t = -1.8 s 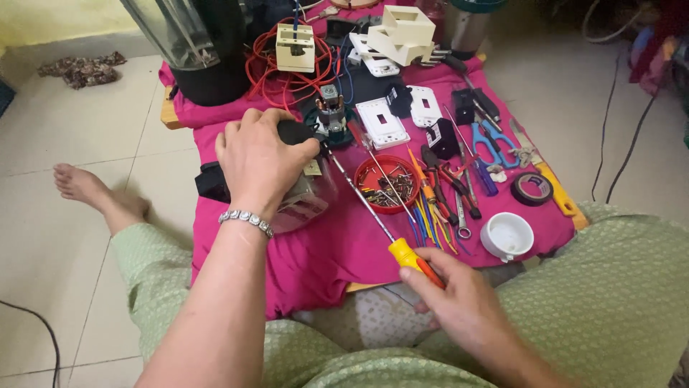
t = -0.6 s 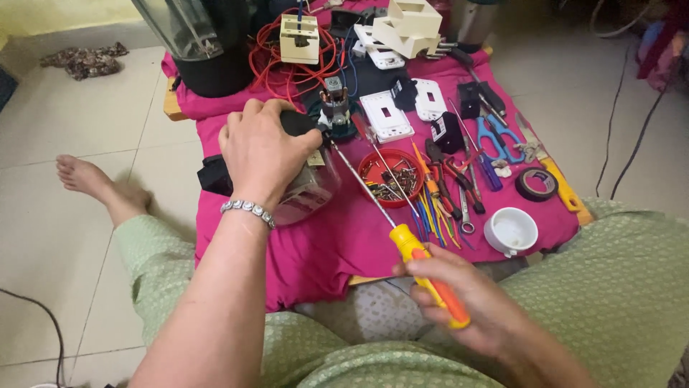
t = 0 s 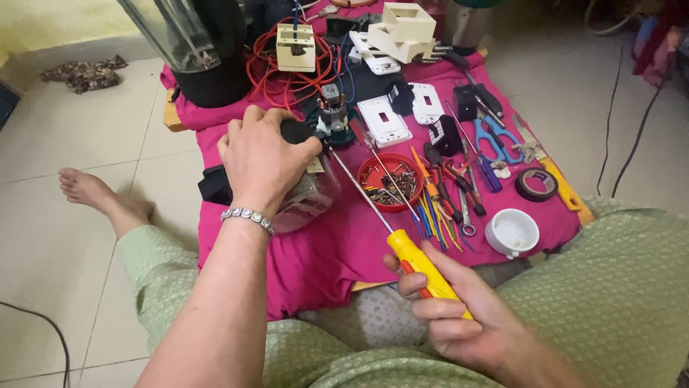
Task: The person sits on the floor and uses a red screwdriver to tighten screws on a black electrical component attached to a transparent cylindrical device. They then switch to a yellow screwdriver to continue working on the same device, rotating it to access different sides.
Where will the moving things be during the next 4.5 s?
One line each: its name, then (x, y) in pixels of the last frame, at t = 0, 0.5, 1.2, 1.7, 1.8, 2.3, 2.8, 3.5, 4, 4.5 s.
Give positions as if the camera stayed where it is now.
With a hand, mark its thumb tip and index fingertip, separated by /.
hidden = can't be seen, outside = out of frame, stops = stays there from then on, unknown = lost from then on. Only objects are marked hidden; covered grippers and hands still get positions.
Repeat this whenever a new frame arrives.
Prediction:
right hand: (432, 245)/(391, 257) (423, 260)/(414, 247) (418, 259)/(407, 253) (405, 278)/(400, 260) (409, 271)/(411, 252) (427, 246)/(392, 264) (415, 258)/(402, 262) (412, 271)/(403, 254) (419, 247)/(386, 259) (413, 257)/(401, 258)

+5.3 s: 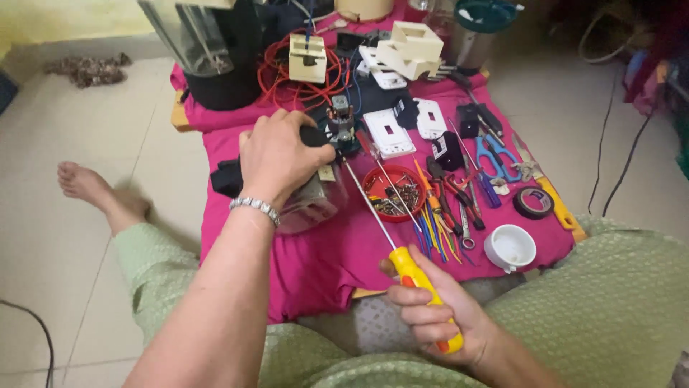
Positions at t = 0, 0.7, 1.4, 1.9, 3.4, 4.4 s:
electric meter with clear dome and black base: (297, 180) (293, 176) (284, 179) (275, 178) (277, 182) (281, 174)
long screwdriver with yellow and red handle: (395, 249) (485, 157) (461, 167) stops
left hand: (330, 153)/(311, 129) (304, 136)/(286, 111) (233, 169)/(222, 150) (230, 192)/(242, 189) (241, 188)/(228, 171) (239, 191)/(207, 193)
right hand: (417, 248)/(391, 264) (479, 182)/(483, 174) (459, 162)/(469, 140) (322, 151)/(336, 147) (330, 154)/(306, 182) (326, 138)/(318, 145)

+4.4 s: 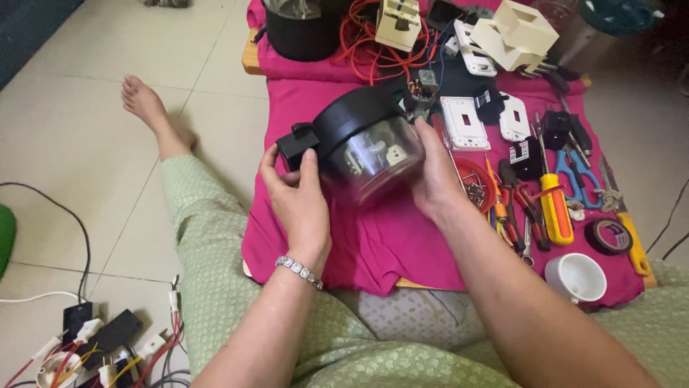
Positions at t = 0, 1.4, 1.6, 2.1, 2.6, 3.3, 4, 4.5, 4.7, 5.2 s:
electric meter with clear dome and black base: (362, 144) (389, 141) (385, 142) (384, 142) (385, 144) (396, 144) (389, 145) stops
long screwdriver with yellow and red handle: (548, 175) (548, 175) (551, 171) (550, 173) (550, 175) (595, 186) (426, 264) (421, 259) stops
left hand: (310, 152)/(275, 146) (340, 162)/(320, 166) (335, 168)/(317, 167) (319, 163)/(315, 163) (313, 162)/(314, 151) (320, 144)/(329, 141) (314, 147)/(323, 148) (315, 144)/(324, 144) stops
right hand: (416, 114)/(399, 120) (538, 211)/(573, 215) (563, 207)/(573, 205) (536, 212)/(566, 220) (567, 200)/(569, 208) (608, 217)/(598, 231) (446, 309)/(442, 272) (440, 304)/(438, 267) stops

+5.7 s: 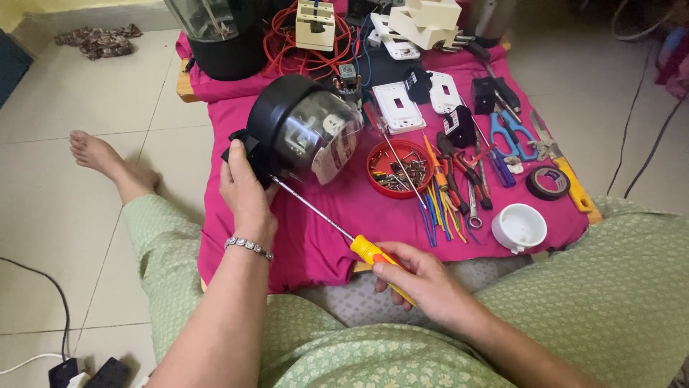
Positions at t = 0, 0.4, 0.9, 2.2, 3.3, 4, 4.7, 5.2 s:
long screwdriver with yellow and red handle: (354, 240) (355, 237) (353, 237) (344, 236) (357, 257) (438, 234) (405, 212) (403, 212)
left hand: (232, 147)/(247, 144) (231, 146)/(247, 145) (231, 146)/(248, 143) (229, 142)/(246, 138) (225, 146)/(236, 142) (321, 113)/(281, 74) (338, 131)/(301, 72) (340, 131)/(293, 70)
right hand: (380, 269)/(371, 251) (379, 267)/(373, 245) (376, 266)/(372, 239) (361, 259)/(358, 255) (383, 260)/(358, 283) (449, 271)/(440, 250) (412, 250)/(423, 223) (414, 243)/(417, 220)

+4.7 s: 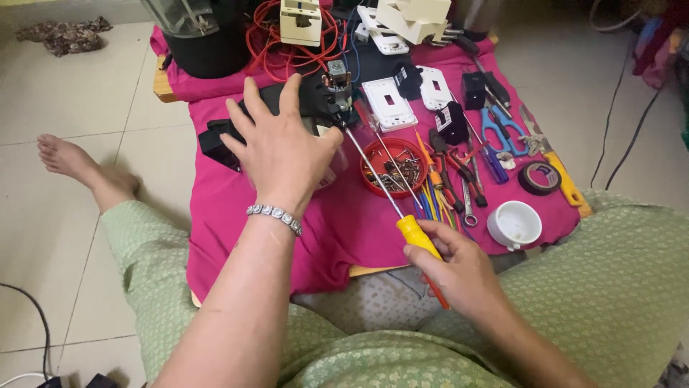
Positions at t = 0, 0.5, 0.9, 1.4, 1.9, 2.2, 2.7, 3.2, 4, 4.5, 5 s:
long screwdriver with yellow and red handle: (403, 218) (401, 216) (405, 216) (397, 213) (398, 219) (401, 210) (400, 215) (403, 210) (483, 135) stops
left hand: (332, 135)/(292, 75) (334, 135)/(283, 74) (336, 136)/(288, 79) (336, 132)/(290, 78) (331, 135)/(287, 80) (332, 135)/(287, 80) (332, 139)/(287, 83) (339, 137)/(295, 81) (277, 145)/(256, 109) (229, 149)/(183, 147) (207, 137)/(217, 143)
right hand: (410, 255)/(419, 227) (412, 249)/(413, 224) (418, 237)/(412, 226) (421, 227)/(403, 243) (411, 231)/(396, 241) (430, 213)/(393, 230) (410, 223)/(392, 243) (425, 209)/(393, 234) (487, 153)/(508, 139) (334, 182)/(361, 140) (291, 191)/(325, 129)

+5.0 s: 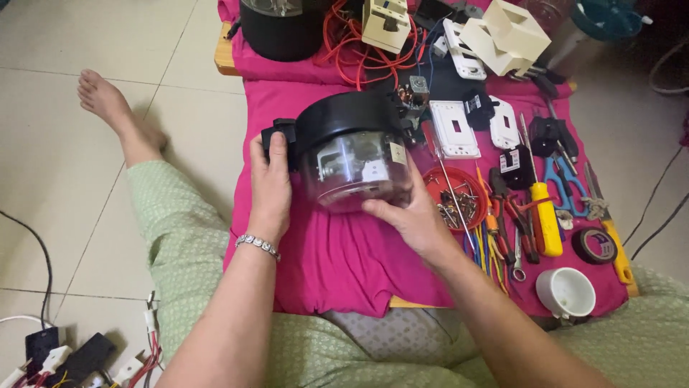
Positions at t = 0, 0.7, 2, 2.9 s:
electric meter with clear dome and black base: (351, 151) (328, 96) (321, 96) (330, 125)
left hand: (277, 131)/(282, 137) (273, 137)/(279, 147) (293, 131)/(300, 150) (354, 228)/(325, 197)
right hand: (355, 211)/(399, 149) (331, 92)/(377, 48) (383, 189)/(381, 177) (431, 272)/(422, 258)

